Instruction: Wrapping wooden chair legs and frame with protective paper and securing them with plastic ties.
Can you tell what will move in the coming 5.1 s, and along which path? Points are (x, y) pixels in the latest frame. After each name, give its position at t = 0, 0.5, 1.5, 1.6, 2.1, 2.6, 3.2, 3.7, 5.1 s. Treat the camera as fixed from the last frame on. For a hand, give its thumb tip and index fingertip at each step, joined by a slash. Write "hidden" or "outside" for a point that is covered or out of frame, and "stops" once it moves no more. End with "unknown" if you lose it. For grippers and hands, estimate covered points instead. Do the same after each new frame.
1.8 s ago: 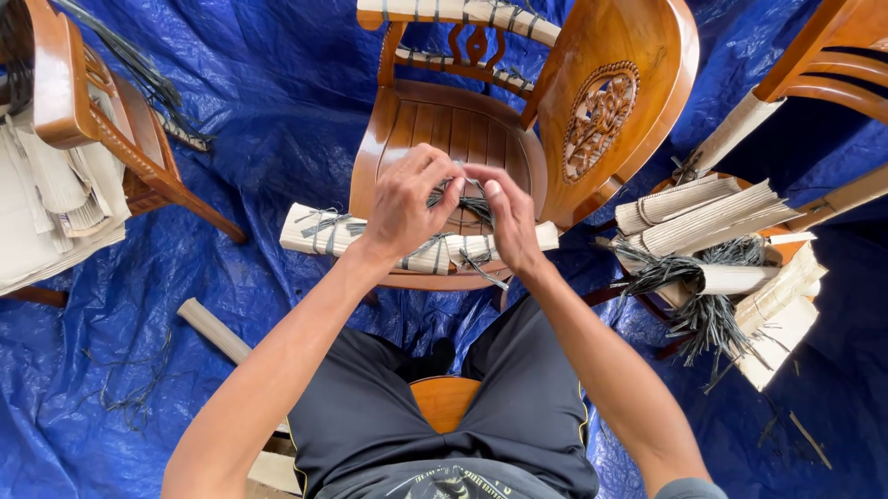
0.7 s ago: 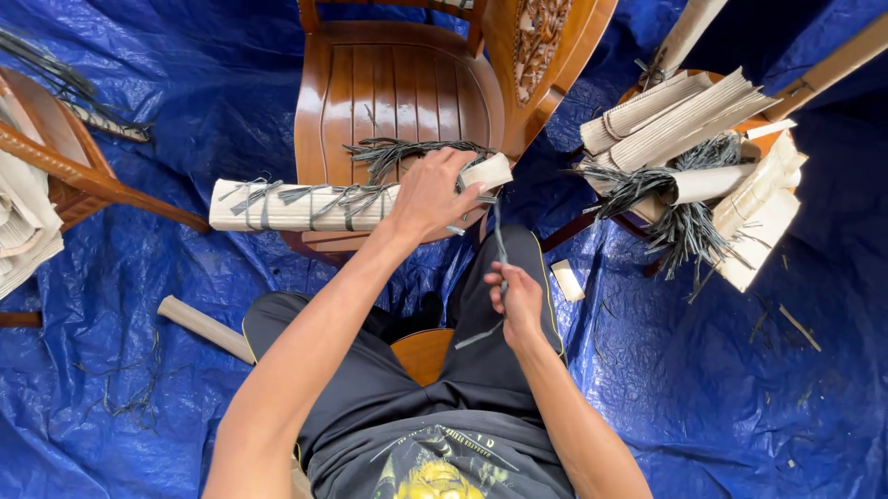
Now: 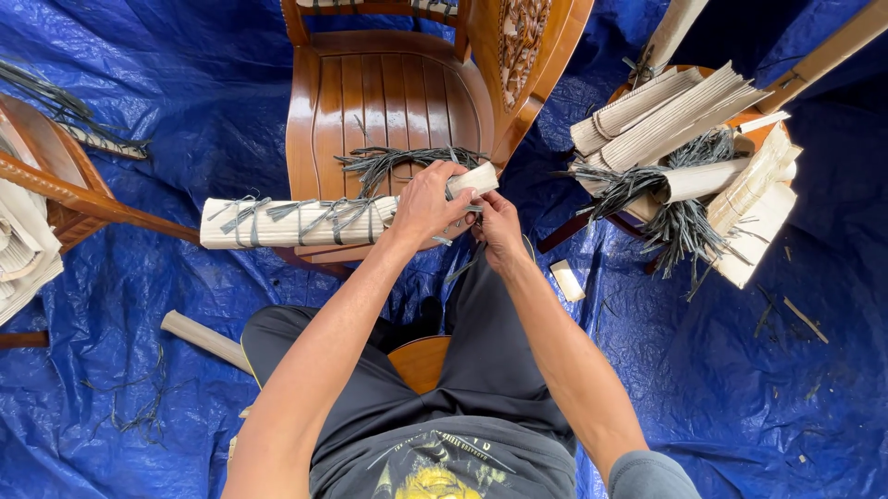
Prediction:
single grey plastic tie: (475, 229) (475, 224) (472, 221) (471, 218) (482, 201) (478, 176) (476, 179) (481, 185) (484, 201)
left hand: (470, 191)/(462, 172) (438, 173)/(449, 168) (463, 171)/(454, 171) (463, 170)/(454, 170) (470, 174)/(465, 168) (479, 183)/(476, 174) (473, 173)/(470, 167) (465, 177)/(459, 171) (476, 183)/(462, 187)
right hand: (475, 196)/(467, 195) (474, 198)/(470, 192) (472, 199)/(468, 195) (474, 200)/(468, 203) (502, 203)/(500, 215) (478, 155)/(487, 167) (473, 184)/(478, 172) (487, 182)/(487, 184) (476, 202)/(482, 198)

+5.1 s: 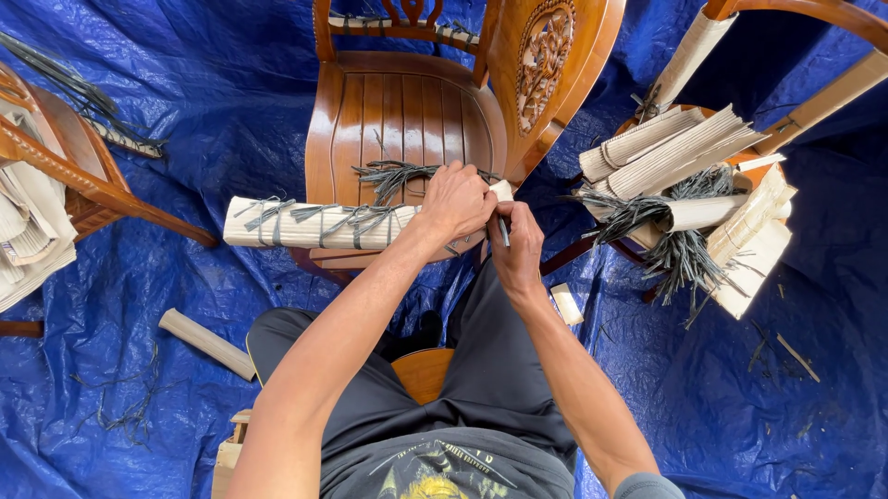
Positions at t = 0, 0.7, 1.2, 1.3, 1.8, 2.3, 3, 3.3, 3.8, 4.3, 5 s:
single grey plastic tie: (498, 213) (493, 208) (487, 204) (485, 203) (487, 204) (479, 194) (496, 196) (493, 189) (493, 201) stops
left hand: (492, 196)/(478, 200) (498, 189)/(487, 191) (482, 172)/(481, 171) (475, 167)/(474, 167) (474, 167)/(474, 167) (473, 168)/(472, 169) (494, 197)/(494, 191) (494, 176)/(493, 175) (483, 202)/(486, 195) (488, 197)/(484, 193) (491, 196)/(488, 191)
right hand: (491, 213)/(498, 210) (490, 205)/(499, 205) (493, 215)/(496, 219) (490, 225)/(492, 232) (509, 228)/(506, 219) (489, 212)/(486, 201) (489, 193)/(491, 189) (489, 195)/(487, 195) (492, 203)/(492, 200) (495, 199)/(502, 194) (496, 201)/(506, 200)

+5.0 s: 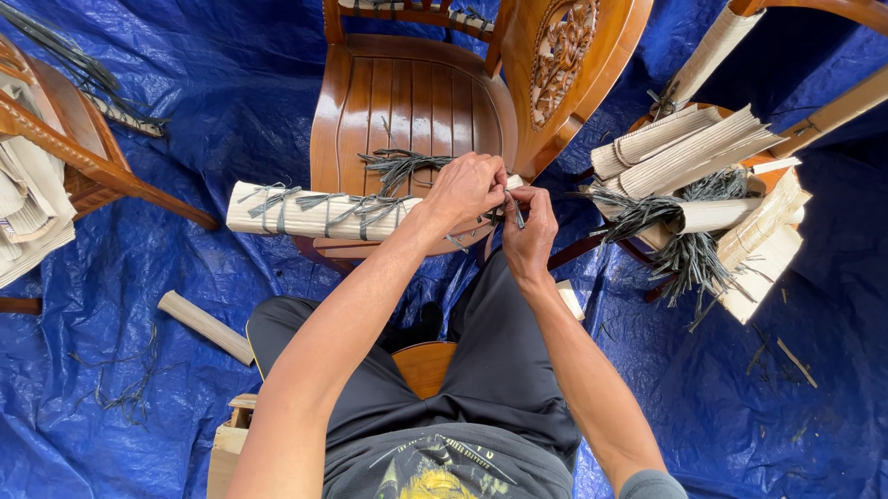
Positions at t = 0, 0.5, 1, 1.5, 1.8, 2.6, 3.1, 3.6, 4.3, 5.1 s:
carved wooden armchair with paper-wrapped arms: (452, 119) (452, 119) (452, 119) (452, 119) (452, 119) (438, 120) (434, 126) (469, 141) (463, 121) (472, 134)
bundle of grey plastic ties: (407, 162) (407, 162) (407, 162) (407, 162) (407, 162) (407, 162) (407, 162) (445, 175) (449, 161) (308, 311)
left hand: (497, 189)/(495, 184) (496, 178)/(491, 173) (491, 170)/(487, 170) (484, 165)/(490, 156) (369, 132)/(369, 114) (331, 163)/(328, 171) (333, 165)/(330, 176) (432, 195)/(431, 189) (447, 168)/(446, 160) (306, 277)/(309, 280)
right hand: (503, 194)/(514, 194) (503, 207)/(511, 207) (495, 217)/(500, 221) (487, 257)/(490, 261) (456, 288)/(461, 288) (533, 209)/(557, 190) (542, 143)/(600, 111) (551, 181)/(572, 170) (541, 179)/(591, 173) (534, 184)/(551, 171)

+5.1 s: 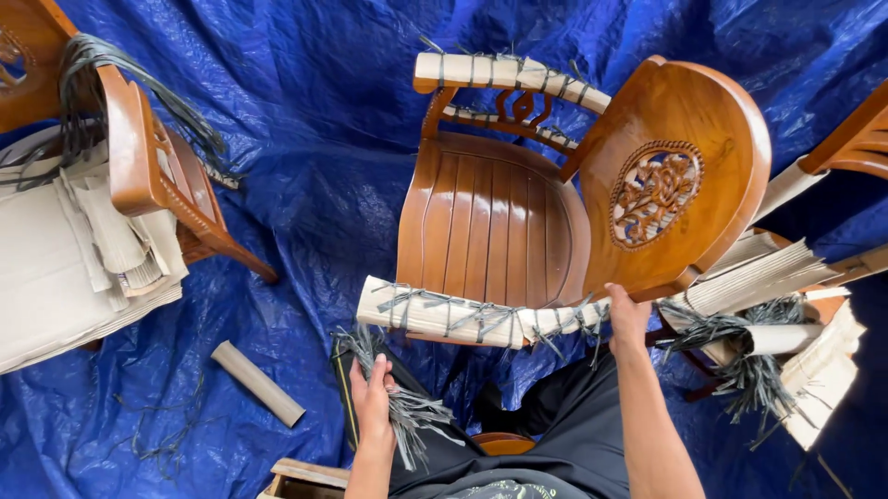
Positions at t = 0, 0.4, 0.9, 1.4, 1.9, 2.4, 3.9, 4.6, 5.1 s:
carved wooden armchair with paper-wrapped arms: (541, 222) (537, 221) (540, 225) (546, 244) (547, 240) (556, 244) (555, 181) (560, 169) (568, 185)
bundle of grey plastic ties: (388, 395) (410, 382) (410, 379) (402, 383) (395, 381) (407, 412) (447, 207) (532, 202) (551, 185)
left hand: (384, 356)/(381, 356) (391, 327)/(394, 324) (390, 325)/(399, 325) (380, 333)/(390, 340) (371, 333)/(380, 337) (381, 355)/(392, 364) (504, 279)/(486, 231) (524, 203)/(531, 196) (538, 229)/(539, 186)
right hand: (610, 284)/(625, 273) (601, 288)/(606, 282) (608, 295)/(612, 292) (599, 331)/(604, 323) (649, 304)/(732, 288) (687, 299)/(759, 269) (736, 130)/(800, 96) (745, 99)/(807, 64) (632, 246)/(645, 229)

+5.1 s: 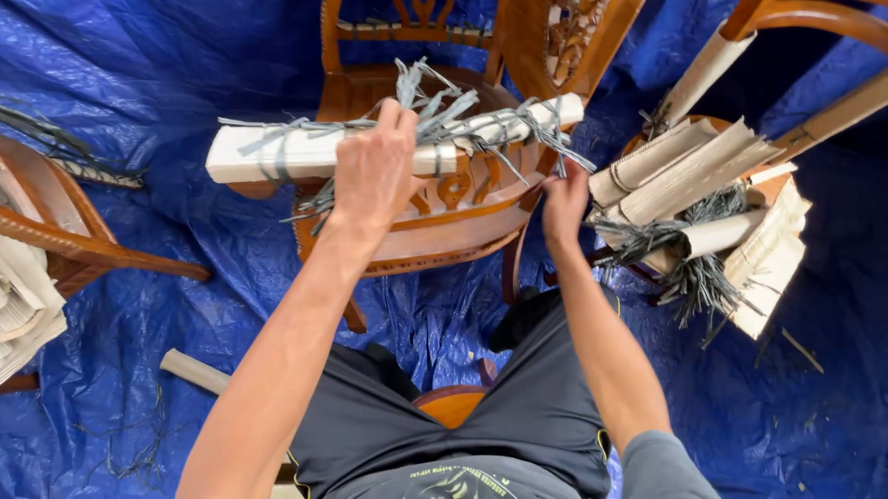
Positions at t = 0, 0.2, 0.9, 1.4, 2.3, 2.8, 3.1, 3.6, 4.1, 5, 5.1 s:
carved wooden armchair with paper-wrapped arms: (451, 125) (446, 123) (462, 176) (471, 202) (466, 196) (438, 124) (434, 115) (429, 125) (433, 133) (426, 135) (424, 137)
bundle of grey plastic ties: (416, 128) (405, 122) (417, 297) (420, 334) (424, 316) (390, 74) (368, 51) (270, 103) (294, 243) (319, 288) (321, 292)
left hand: (423, 180)/(403, 131) (413, 178)/(389, 134) (415, 334)/(411, 295) (398, 357)/(413, 328) (409, 350)/(418, 319) (422, 141)/(395, 56) (395, 92)/(350, 4) (288, 113)/(256, 89) (309, 243)/(287, 229) (334, 293)/(312, 279) (336, 296)/(316, 282)
right hand: (554, 178)/(565, 157) (531, 183)/(548, 161) (529, 253)/(539, 256) (528, 284)/(529, 295) (534, 268)/(542, 277) (527, 119)/(551, 105) (528, 106)/(553, 94) (527, 98)/(549, 87) (520, 100)/(548, 88) (540, 92)/(556, 79) (537, 93)/(553, 81)

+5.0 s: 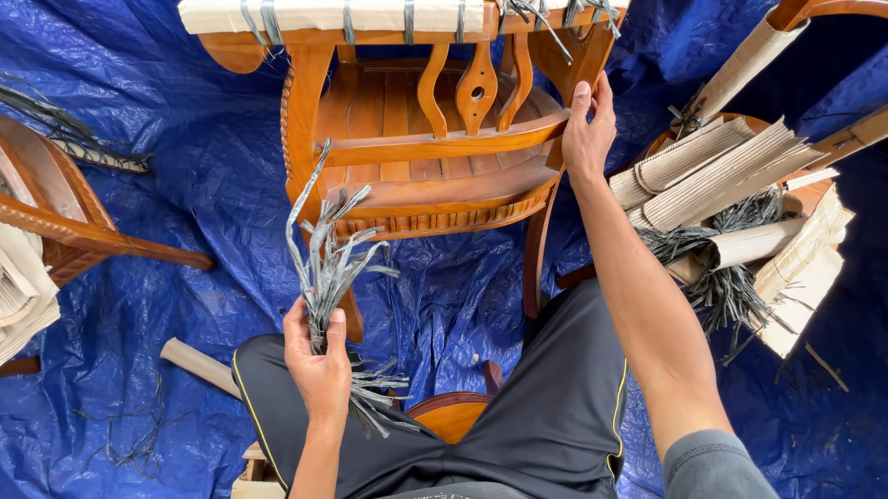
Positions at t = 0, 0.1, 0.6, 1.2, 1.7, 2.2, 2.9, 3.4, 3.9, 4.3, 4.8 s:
bundle of grey plastic ties: (322, 305) (324, 308) (300, 175) (309, 165) (305, 189) (354, 301) (524, 335) (661, 340) (725, 325) (730, 330) (810, 254)
left hand: (338, 312)/(315, 293) (340, 314)/(319, 295) (315, 167)/(266, 125) (326, 164)/(290, 127) (326, 185)/(272, 143) (376, 300)/(324, 272) (515, 358)/(514, 308) (628, 381)/(653, 320) (661, 192)/(663, 180) (668, 214)/(677, 185) (548, 271)/(548, 247)
right hand: (582, 83)/(601, 66) (578, 84)/(598, 69) (577, 116)/(582, 106) (552, 214)/(536, 209) (551, 224)/(542, 226) (524, 258)/(530, 252) (506, 353)/(483, 328) (629, 327)/(618, 320) (715, 318)/(695, 308) (725, 324)/(708, 316) (828, 234)/(807, 222)

